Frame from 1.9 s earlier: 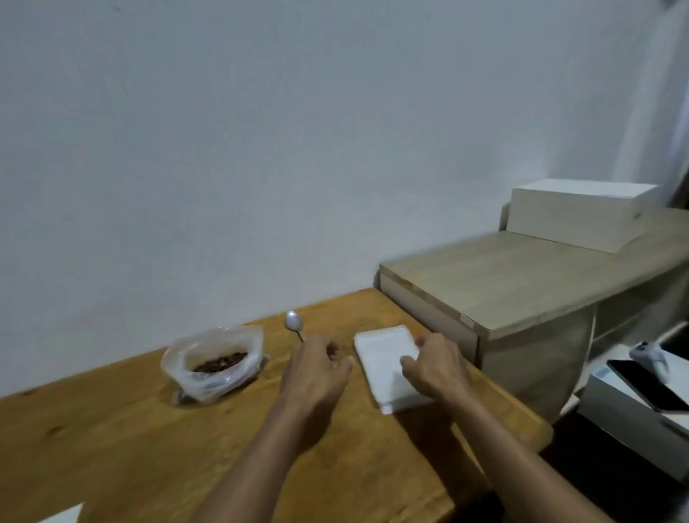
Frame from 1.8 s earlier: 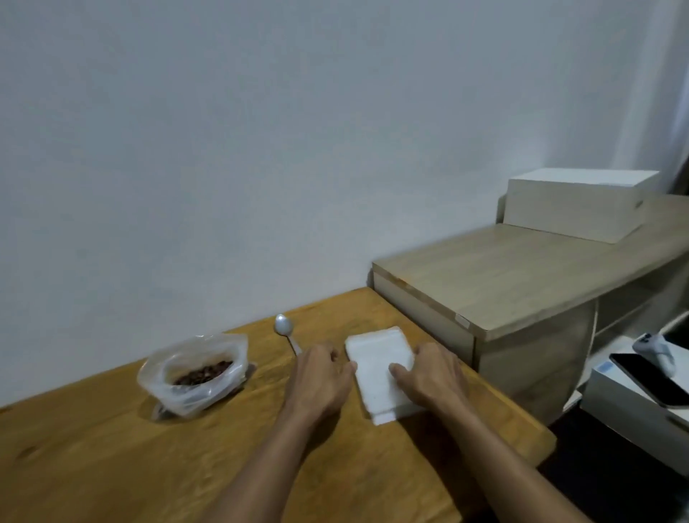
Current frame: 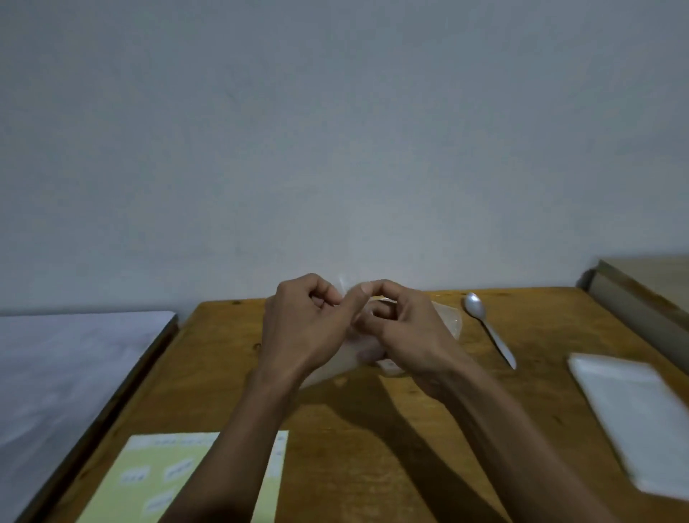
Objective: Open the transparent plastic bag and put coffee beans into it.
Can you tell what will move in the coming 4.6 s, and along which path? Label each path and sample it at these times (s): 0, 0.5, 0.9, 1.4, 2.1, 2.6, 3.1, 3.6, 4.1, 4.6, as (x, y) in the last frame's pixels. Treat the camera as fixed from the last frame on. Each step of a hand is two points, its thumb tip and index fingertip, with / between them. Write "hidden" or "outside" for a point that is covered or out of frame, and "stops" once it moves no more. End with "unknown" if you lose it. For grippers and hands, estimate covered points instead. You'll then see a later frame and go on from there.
transparent zip pouch: (342, 350) (331, 334) (347, 340) (320, 325) (362, 403) (358, 362) (354, 362) (356, 363) (359, 363) (352, 363)
metal spoon: (488, 328) (488, 328) (488, 328) (488, 328) (488, 328) (486, 323) (507, 263) (453, 317) (456, 324) (440, 307)
left hand: (368, 282)/(344, 305) (313, 294)/(320, 310) (352, 304)/(345, 336) (354, 318)/(311, 297) (396, 437)/(372, 358) (397, 385)/(353, 317) (398, 380)/(351, 311) (394, 389)/(355, 313) (392, 388)/(357, 310) (392, 380)/(357, 316)
right hand: (351, 307)/(347, 296) (333, 309)/(319, 303) (355, 316)/(344, 312) (343, 320)/(345, 306) (379, 385)/(369, 381) (480, 332)/(495, 345) (529, 262)/(520, 267) (460, 303)/(453, 314) (481, 313)/(469, 323) (463, 295)/(449, 308)

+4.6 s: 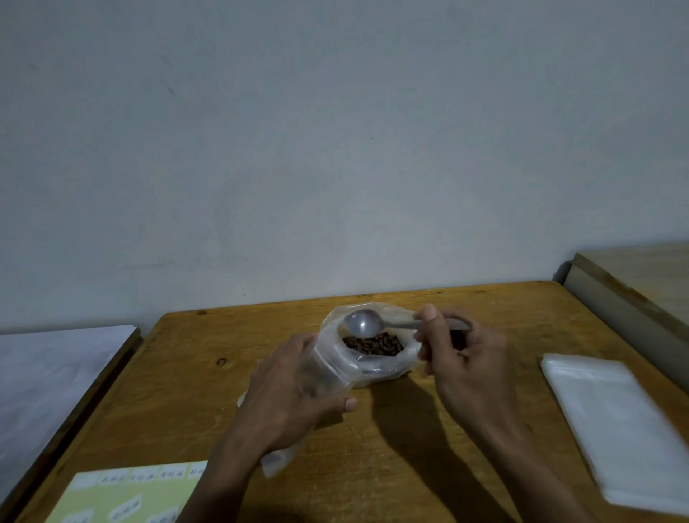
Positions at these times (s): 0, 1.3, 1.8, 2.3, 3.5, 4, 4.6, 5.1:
transparent zip pouch: (315, 383) (323, 380) (324, 377) (324, 378) (301, 377) (296, 482) outside outside
metal spoon: (403, 325) (421, 341) (399, 354) (413, 336) hidden hidden (400, 360) (400, 360)
left hand: (357, 402)/(322, 330) (364, 403)/(320, 323) (365, 405)/(320, 321) (365, 403)/(319, 322) (340, 388)/(278, 318) (270, 413)/(285, 391) (240, 507)/(255, 501) (263, 488)/(232, 485)
right hand: (428, 310)/(414, 323) (455, 345)/(438, 346) (421, 338)/(407, 360) (445, 318)/(432, 330) (335, 335)/(338, 341) (307, 416)/(308, 395) (294, 491)/(294, 491) (295, 486)/(308, 467)

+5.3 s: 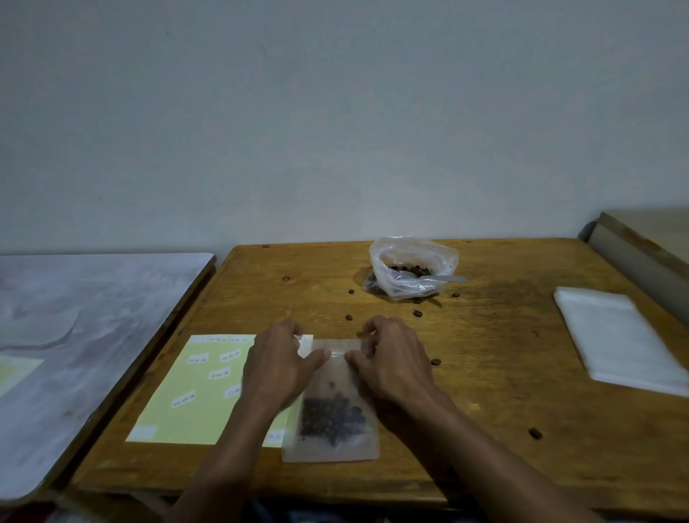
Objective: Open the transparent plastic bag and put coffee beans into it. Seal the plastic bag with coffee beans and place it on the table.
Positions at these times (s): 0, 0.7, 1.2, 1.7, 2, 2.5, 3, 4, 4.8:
transparent zip pouch: (332, 402) (347, 362) stops
transparent zip pouch: (616, 336) (616, 336) (610, 334) (540, 304) (429, 301) (387, 262) (398, 258) (395, 250) (402, 264)
left hand: (329, 346)/(304, 332) (513, 292)/(501, 287) (604, 329)/(576, 331) (536, 237)/(521, 254) (445, 251)/(442, 256) (398, 223)/(389, 250) (402, 230)/(402, 248) (390, 234)/(379, 253) (422, 290)/(402, 228)
right hand: (347, 349)/(363, 322) (562, 289)/(571, 281) (620, 329)/(655, 312) (583, 282)/(585, 270) (471, 251)/(467, 248) (402, 240)/(389, 249) (411, 240)/(396, 245) (408, 234)/(405, 234) (422, 259)/(413, 255)

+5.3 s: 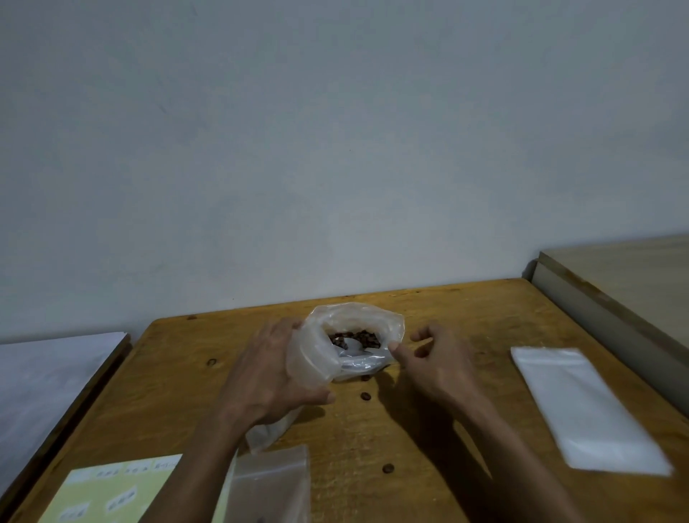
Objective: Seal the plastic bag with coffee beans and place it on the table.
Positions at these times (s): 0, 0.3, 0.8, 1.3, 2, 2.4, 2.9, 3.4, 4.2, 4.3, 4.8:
transparent zip pouch: (304, 367) (311, 372) (318, 370) (307, 366) (308, 367) (307, 367) (311, 367) (312, 368) (310, 367) (310, 367) (298, 352)
metal spoon: (375, 347) (380, 338) (387, 347) (395, 322) (375, 351) (393, 329) (387, 331) (379, 349) (388, 318) (386, 334) hidden
left hand: (338, 400)/(305, 316) (345, 404)/(315, 322) (351, 395)/(317, 314) (342, 391)/(313, 329) (341, 393)/(311, 326) (339, 393)/(310, 329) (345, 388)/(308, 327) (344, 390)/(311, 325) (347, 387)/(307, 326) (349, 388)/(306, 325) (335, 359)/(288, 299)
right hand: (389, 343)/(407, 341) (379, 326)/(388, 323) (400, 339)/(389, 341) (427, 311)/(416, 312) (392, 338)/(379, 344) (422, 320)/(412, 319) (397, 326)/(388, 321) (404, 339)/(393, 341) (410, 311)/(399, 309) (406, 318)/(398, 317) (310, 329)/(321, 327)

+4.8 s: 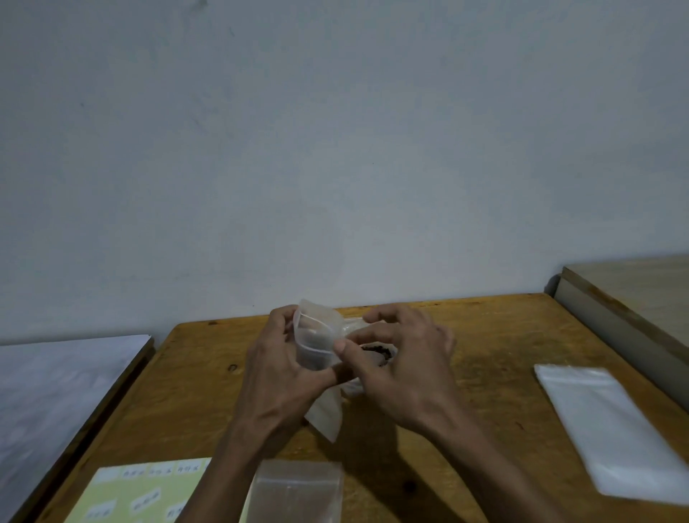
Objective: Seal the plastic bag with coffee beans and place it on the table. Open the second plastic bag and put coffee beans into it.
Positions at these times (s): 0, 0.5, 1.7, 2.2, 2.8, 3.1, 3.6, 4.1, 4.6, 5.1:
transparent zip pouch: (320, 361) (338, 349) (357, 423) outside (371, 486) stops
transparent zip pouch: (611, 431) (611, 431) (611, 431) (611, 431) (611, 431) (603, 423) (606, 403) (393, 364) (353, 361) (368, 372)
left hand: (360, 370)/(313, 308) (296, 306)/(304, 307) (327, 350)/(332, 360) (349, 455)/(336, 443) (530, 395)/(519, 383) (575, 409)/(540, 384) (567, 349)/(538, 339) (399, 319)/(372, 322) (364, 316)/(360, 332) (375, 330)/(369, 341)
right hand: (336, 339)/(345, 337) (383, 288)/(381, 295) (374, 345)/(364, 353) (379, 457)/(381, 444) (564, 383)/(578, 365) (587, 407)/(624, 383) (630, 362)/(646, 340) (408, 342)/(408, 344) (364, 344)/(354, 328) (377, 350)/(361, 337)

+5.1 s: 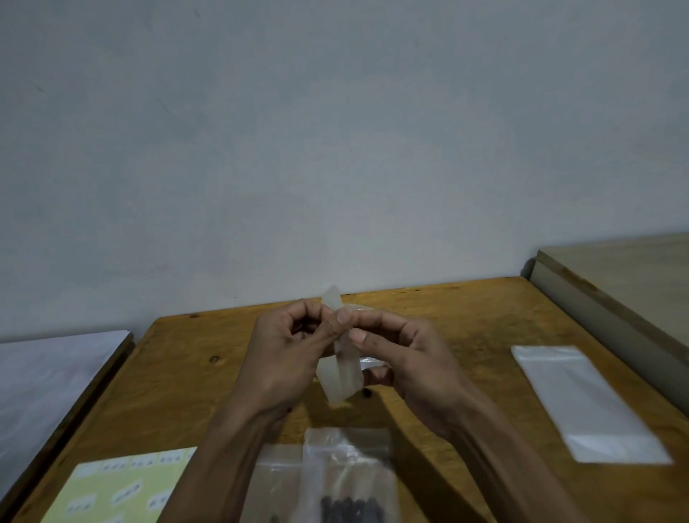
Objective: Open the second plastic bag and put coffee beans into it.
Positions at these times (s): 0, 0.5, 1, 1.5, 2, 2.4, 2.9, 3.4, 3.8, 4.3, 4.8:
transparent zip pouch: (340, 354) (353, 346) (349, 356) (328, 348) (334, 398) (328, 386) (296, 374) (303, 364) (305, 361) (302, 362) (309, 358)
metal spoon: hidden hidden hidden hidden hidden hidden (374, 347) (381, 341) (383, 347) (368, 332) (373, 352)
left hand: (349, 314)/(345, 325) (339, 309)/(339, 334) (349, 321)/(334, 346) (372, 358)/(335, 284) (361, 430)/(349, 337) (359, 415)/(342, 332) (330, 404)/(306, 324) (339, 389)/(312, 317) (334, 389)/(312, 315) (330, 383)/(303, 318) (338, 385)/(315, 312)
right hand: (352, 333)/(337, 321) (357, 327)/(345, 331) (353, 329)/(351, 336) (359, 321)/(358, 324) (344, 392)/(333, 371) (334, 386)/(325, 361) (390, 344)/(393, 345) (386, 350)/(381, 341) (404, 342)/(394, 338) (389, 317)/(378, 318) (389, 342)/(376, 351)

